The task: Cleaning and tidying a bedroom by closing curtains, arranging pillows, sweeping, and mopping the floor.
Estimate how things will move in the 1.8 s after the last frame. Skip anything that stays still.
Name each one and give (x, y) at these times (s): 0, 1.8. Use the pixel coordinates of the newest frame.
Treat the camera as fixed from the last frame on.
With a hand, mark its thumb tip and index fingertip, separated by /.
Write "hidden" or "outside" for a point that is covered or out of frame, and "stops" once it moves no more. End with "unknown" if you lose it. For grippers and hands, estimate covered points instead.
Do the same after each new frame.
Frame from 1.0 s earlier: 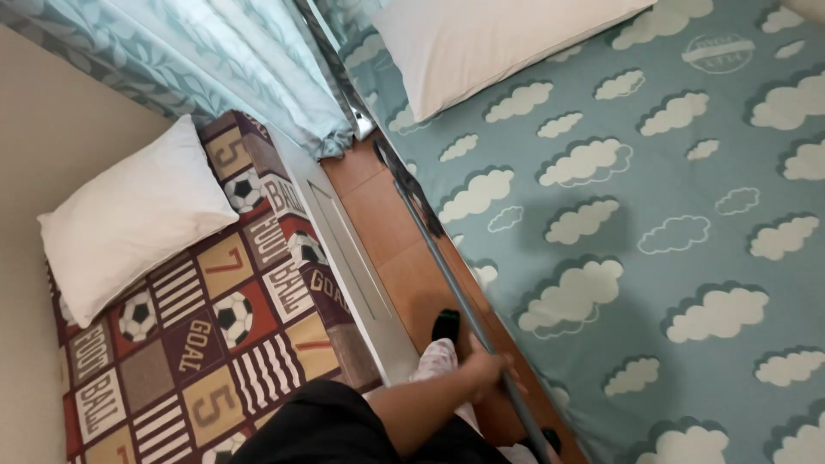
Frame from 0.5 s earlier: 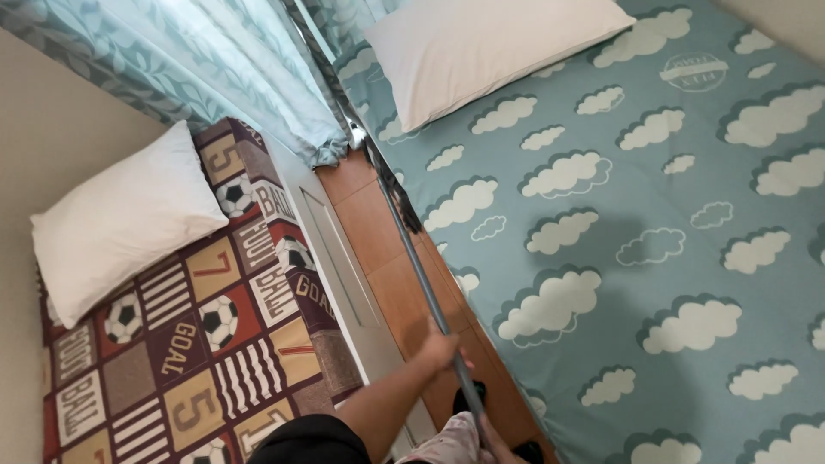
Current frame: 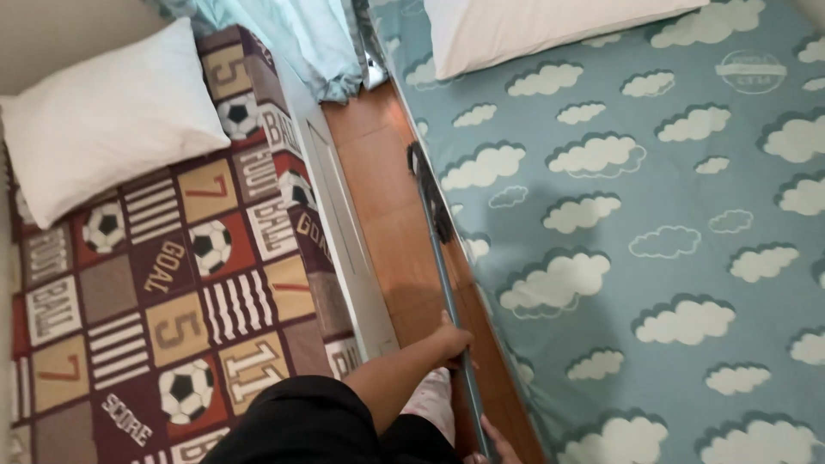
flat mop with grey handle: (440, 264) outside
left hand: (467, 343)/(439, 315) outside
right hand: (480, 444)/(481, 418) outside

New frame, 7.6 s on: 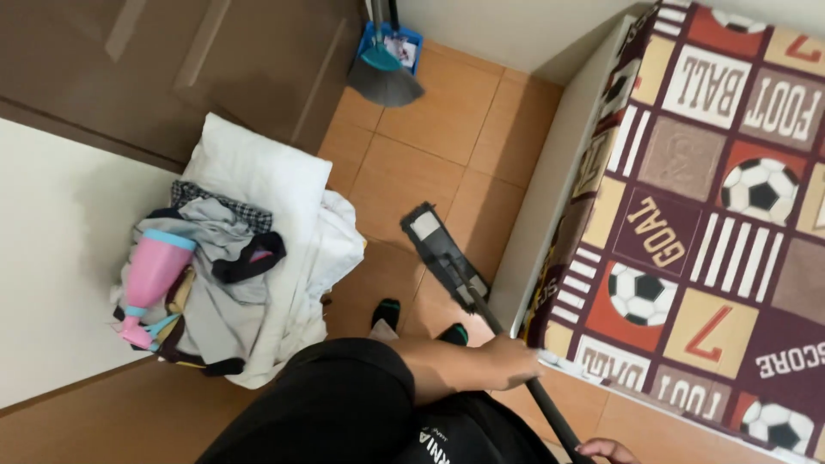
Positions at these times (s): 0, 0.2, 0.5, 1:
flat mop with grey handle: (485, 313) (496, 318) (503, 280) (529, 232)
left hand: (528, 375)/(528, 380) (523, 370)/(527, 372) (537, 346)/(539, 347) (546, 292)/(547, 292)

